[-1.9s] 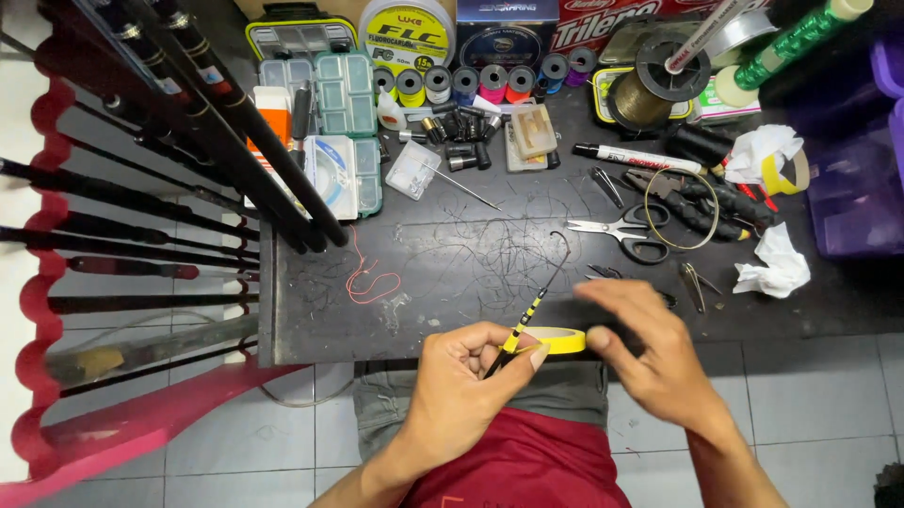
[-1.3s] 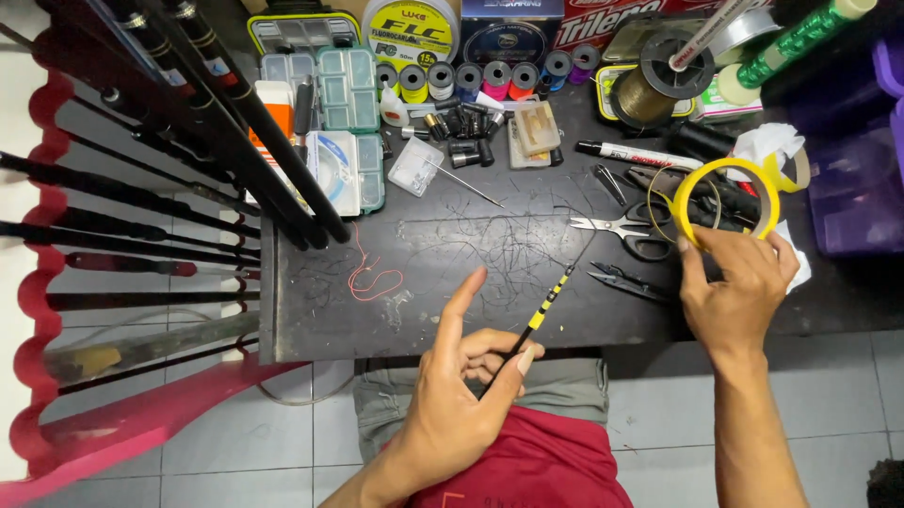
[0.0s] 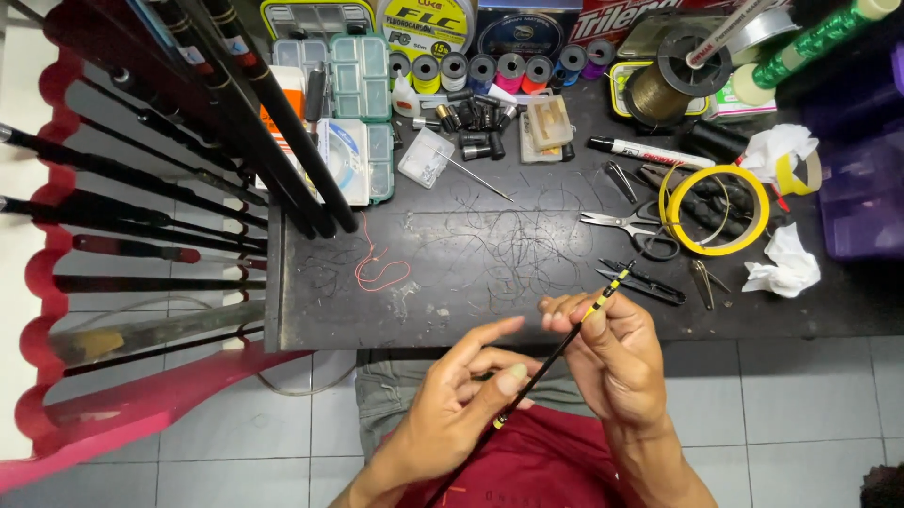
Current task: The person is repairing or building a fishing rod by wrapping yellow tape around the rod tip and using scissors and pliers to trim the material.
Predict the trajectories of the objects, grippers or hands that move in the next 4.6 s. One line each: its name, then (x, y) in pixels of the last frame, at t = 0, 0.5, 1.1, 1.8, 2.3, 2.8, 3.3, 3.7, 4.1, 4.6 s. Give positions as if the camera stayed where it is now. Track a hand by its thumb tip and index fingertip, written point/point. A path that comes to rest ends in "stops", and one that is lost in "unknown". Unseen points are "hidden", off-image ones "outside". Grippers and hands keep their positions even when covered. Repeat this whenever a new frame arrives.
black fishing rod with yellow bands: (559, 350) (561, 347) (558, 350) (531, 360) (530, 358) (532, 363) (538, 366) (538, 364) (540, 363) (544, 355)
left hand: (517, 377)/(523, 324) (479, 448)/(492, 472) (510, 438)/(507, 426) (523, 401)/(506, 385) (524, 396)/(508, 381) (528, 397)/(511, 383) (533, 403)/(518, 387) (534, 394)/(523, 379) (541, 394)/(531, 379) (534, 381)/(530, 368)
right hand: (589, 318)/(574, 326) (610, 300)/(584, 303) (586, 325)/(569, 329) (554, 342)/(539, 339) (550, 337)/(537, 337) (550, 341)/(543, 342) (564, 342)/(541, 337) (552, 341)/(550, 345) (565, 337)/(541, 333) (558, 336)/(555, 343)

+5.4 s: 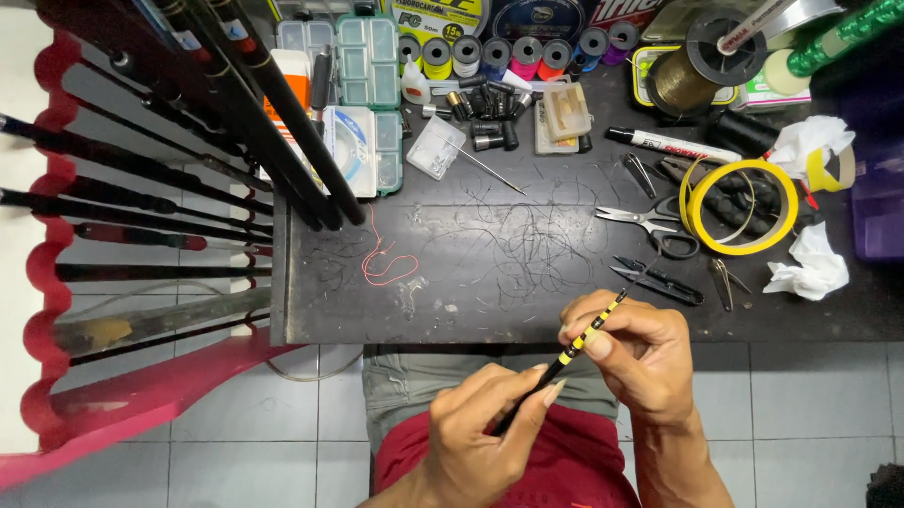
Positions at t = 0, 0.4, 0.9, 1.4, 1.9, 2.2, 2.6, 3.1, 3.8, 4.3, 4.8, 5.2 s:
black fishing rod with yellow bands: (564, 360) (571, 373) (571, 367) (569, 357) (565, 353) (565, 354) (566, 351) (518, 289) (527, 268) (534, 258) (552, 295) (561, 302)
left hand: (553, 390)/(549, 372) (562, 403)/(568, 393) (564, 396)/(567, 383) (554, 379)/(552, 366) (551, 376)/(551, 360) (551, 376)/(551, 361) (551, 375)/(551, 360) (457, 289)/(478, 278) (387, 392)/(412, 382) (424, 442)/(426, 461) (499, 388)/(502, 360) (548, 355)/(528, 310)
right hand: (585, 337)/(570, 339) (599, 357)/(580, 354) (599, 351)/(573, 340) (590, 339)/(578, 337) (586, 334)/(576, 335) (588, 333)/(577, 336) (589, 332)/(576, 334) (506, 341)/(487, 306) (596, 147)/(585, 158) (641, 83)/(631, 100) (542, 295)/(529, 296) (551, 319)/(525, 299)

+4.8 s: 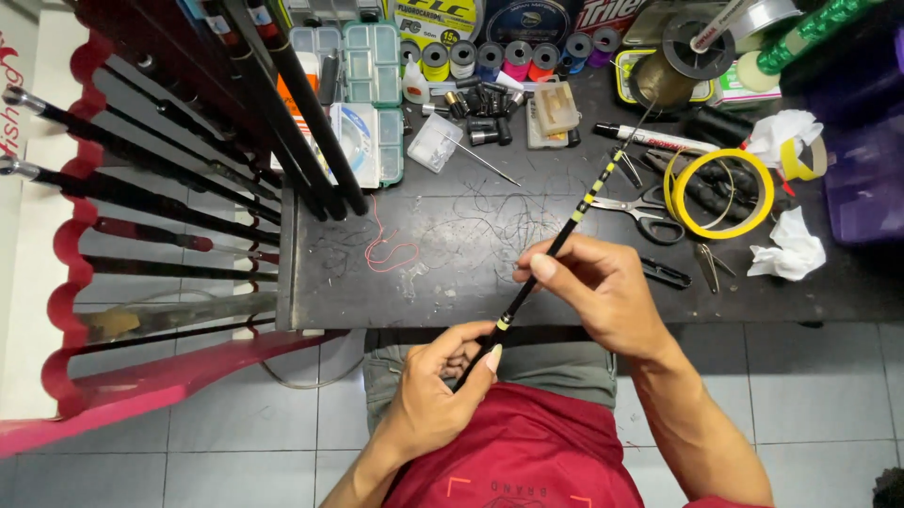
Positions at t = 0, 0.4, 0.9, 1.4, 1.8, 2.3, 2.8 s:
yellow tape roll: (723, 193) (723, 193) (727, 187) (768, 170) (662, 260) (615, 301) (615, 302)
black fishing rod with yellow bands: (544, 265) (553, 269) (544, 242) (547, 241) (557, 256) (568, 274) (568, 276)
left hand: (496, 356)/(499, 331) (541, 318)/(522, 281) (534, 282)/(527, 274) (532, 280)/(533, 267) (541, 295)/(544, 278) (555, 306)/(549, 268) (552, 309)/(557, 275)
right hand: (534, 263)/(523, 267) (543, 282)/(519, 268) (684, 214)/(695, 210) (749, 200)/(750, 202) (698, 285)/(689, 273) (632, 332)/(619, 315) (633, 336)/(618, 316)

